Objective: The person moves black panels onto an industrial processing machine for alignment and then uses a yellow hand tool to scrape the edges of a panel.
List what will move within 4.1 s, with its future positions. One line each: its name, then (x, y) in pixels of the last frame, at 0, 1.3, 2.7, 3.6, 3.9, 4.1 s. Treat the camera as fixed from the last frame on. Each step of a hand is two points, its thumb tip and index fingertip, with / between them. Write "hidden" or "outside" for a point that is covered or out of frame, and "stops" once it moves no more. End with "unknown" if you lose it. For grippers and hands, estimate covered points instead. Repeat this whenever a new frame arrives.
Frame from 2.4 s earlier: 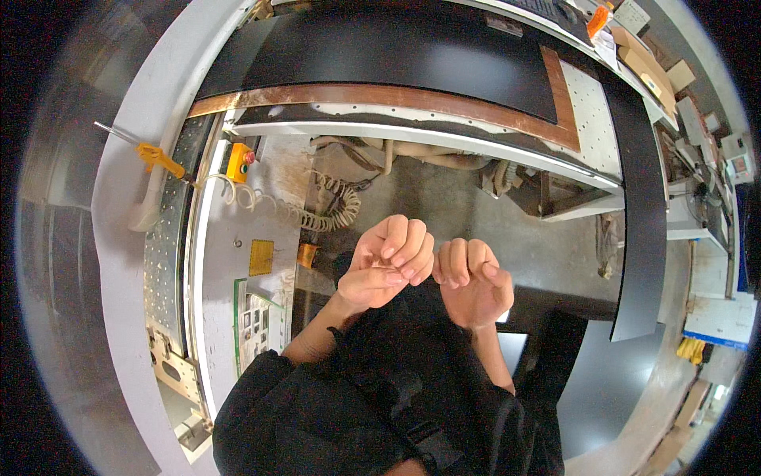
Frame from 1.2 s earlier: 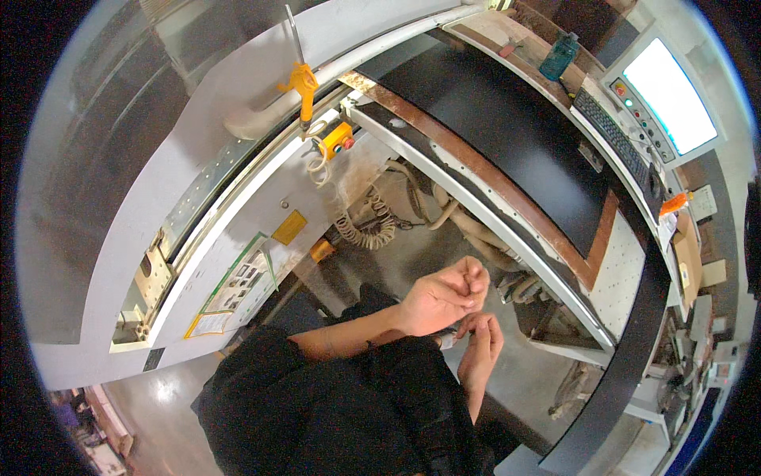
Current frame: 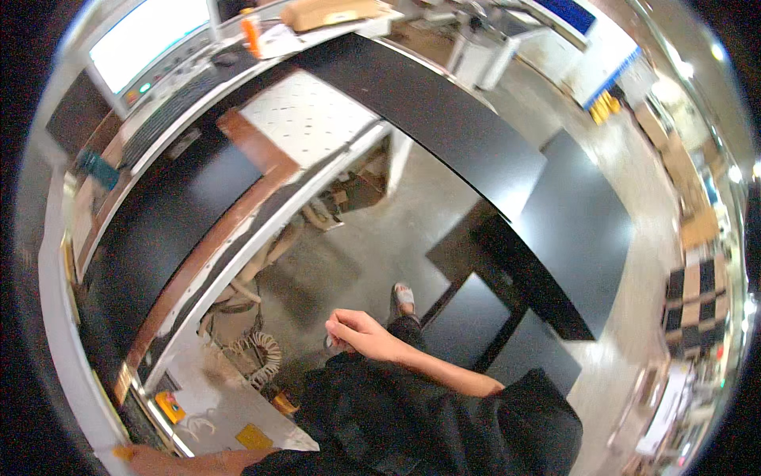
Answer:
yellow air blow gun with coiled hose: (124, 453) (520, 201) (548, 160) (408, 118) (446, 141) (448, 139)
long black panel: (446, 121) (446, 121) (446, 121) (471, 149) stops
left hand: (117, 435)/(120, 447) (514, 210)/(504, 200) (543, 159)/(538, 154) (416, 124)/(393, 132) (450, 147)/(427, 155) (451, 145)/(428, 152)
right hand: (328, 323)/(335, 337) (584, 243)/(578, 243) (538, 220)/(534, 224) (570, 244)/(564, 249) (593, 261)/(584, 268) (593, 265)/(584, 270)

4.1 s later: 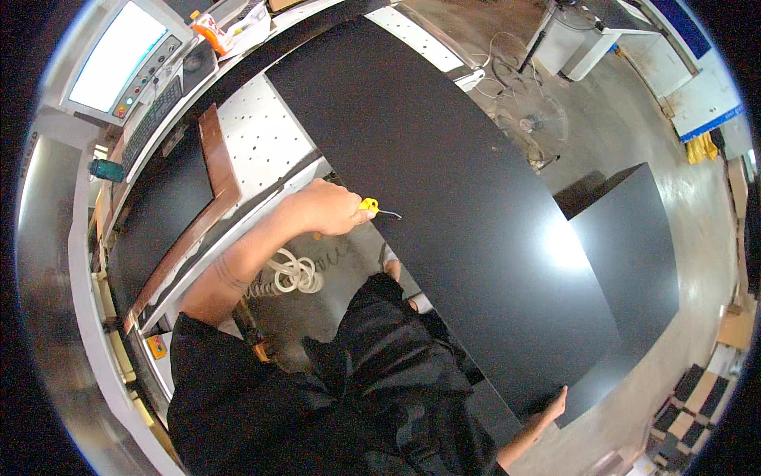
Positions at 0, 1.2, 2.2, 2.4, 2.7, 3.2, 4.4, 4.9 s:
yellow air blow gun with coiled hose: (370, 206) (485, 139) (319, 192) (317, 240) (271, 285) (267, 323) hidden hidden
long black panel: (452, 194) (447, 192) (442, 167) (442, 170) (446, 160) (439, 130) (440, 159) (449, 183)
left hand: (372, 216)/(345, 216) (462, 149)/(465, 144) (314, 191)/(308, 211) (319, 235)/(302, 256) (278, 282)/(268, 294) (272, 323)/(269, 335) unknown
right hand: (567, 386)/(558, 381) (545, 388)/(535, 388) (548, 371)/(535, 372) (541, 344)/(531, 349) (526, 314)/(528, 317) (542, 305)/(536, 304) (501, 326)/(493, 326) (506, 339)/(498, 339)

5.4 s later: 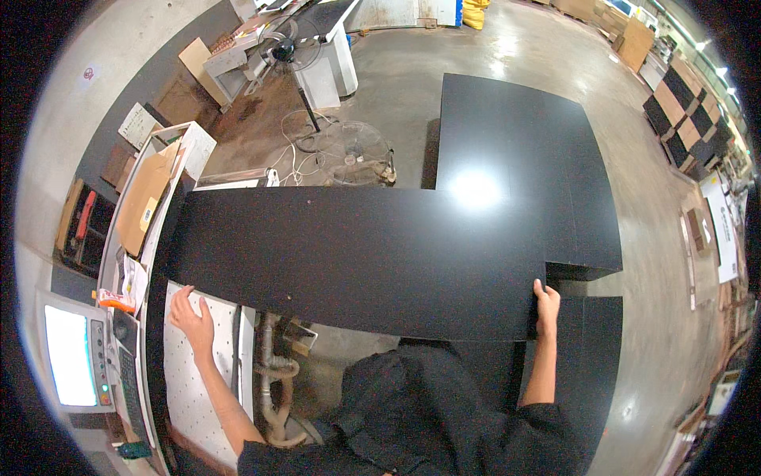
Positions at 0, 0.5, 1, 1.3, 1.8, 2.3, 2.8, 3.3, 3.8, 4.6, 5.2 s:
long black panel: (354, 259) (364, 272) (352, 284) (351, 273) (364, 199) (385, 74) (426, 32) (427, 78) (435, 112) (433, 127) (447, 105)
left hand: (199, 301)/(188, 288) (204, 260)/(192, 258) (166, 235)/(161, 245) (166, 223)/(159, 233) (163, 164)/(161, 168) (162, 40)/(161, 38) (258, 61)/(257, 76) (286, 48)/(273, 64) (303, 73)/(290, 87) (289, 71)/(280, 84) (317, 62)/(312, 76)
right hand: (537, 282)/(532, 290) (559, 300)/(553, 319) (549, 314)/(540, 330) (553, 298)/(546, 315) (567, 247)/(558, 260) (564, 182)/(553, 192) (615, 66)/(614, 79) (566, 139)/(567, 150) (549, 162)/(550, 171) (497, 175)/(485, 179) (506, 148)/(498, 153)

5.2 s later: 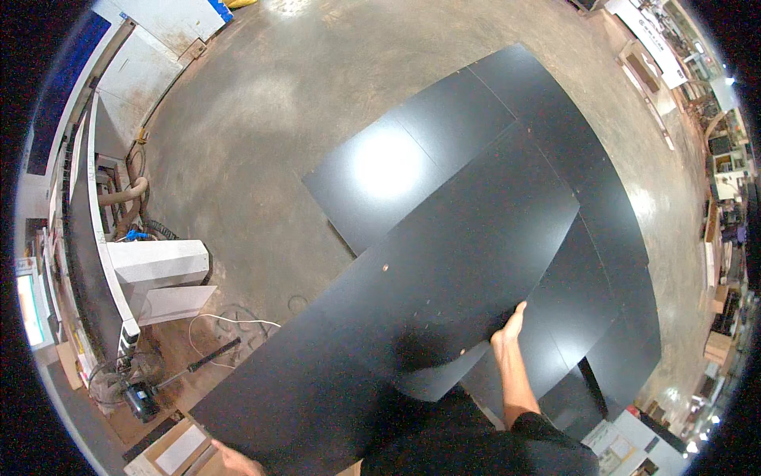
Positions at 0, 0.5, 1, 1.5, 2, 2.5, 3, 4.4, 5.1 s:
long black panel: (398, 303) (409, 238) (426, 208) (425, 189) (424, 178) (423, 183) (423, 166) (444, 149) (444, 149)
left hand: (214, 438)/(227, 436) (250, 357)/(262, 357) (274, 321)/(281, 325) (304, 290)/(293, 286) (315, 264)/(304, 263) (297, 198)/(281, 190) (327, 171)/(322, 165) (348, 137)/(342, 136) (401, 107)/(393, 102)
right hand: (525, 300)/(506, 293) (531, 198)/(517, 202) (466, 260)/(488, 249) (449, 240)/(478, 226) (469, 208)/(492, 204) (475, 207)/(495, 202) (471, 207)/(489, 198) (503, 175)/(517, 170) (499, 168)/(510, 166)

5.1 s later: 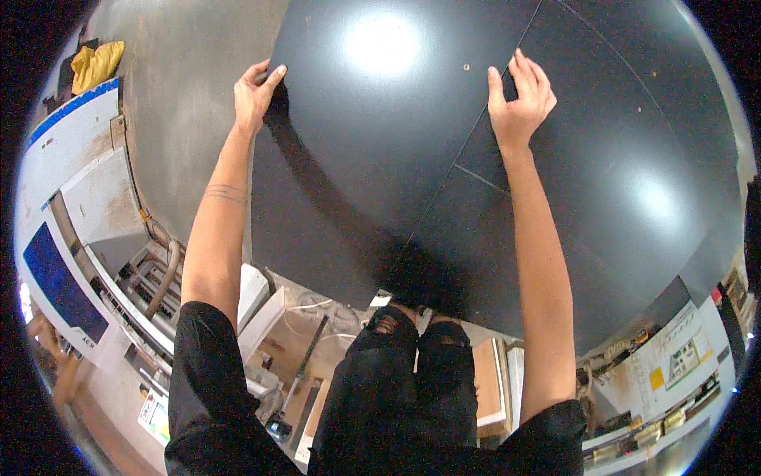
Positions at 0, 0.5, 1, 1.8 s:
long black panel: (380, 83) (382, 115) (358, 153) (350, 175)
left hand: (283, 65)/(274, 60) (285, 65)/(264, 60) (267, 173)/(254, 170) (258, 210)/(251, 202)
right hand: (491, 70)/(511, 59) (494, 70)/(513, 56) (405, 255)/(417, 236) (389, 273)/(403, 253)

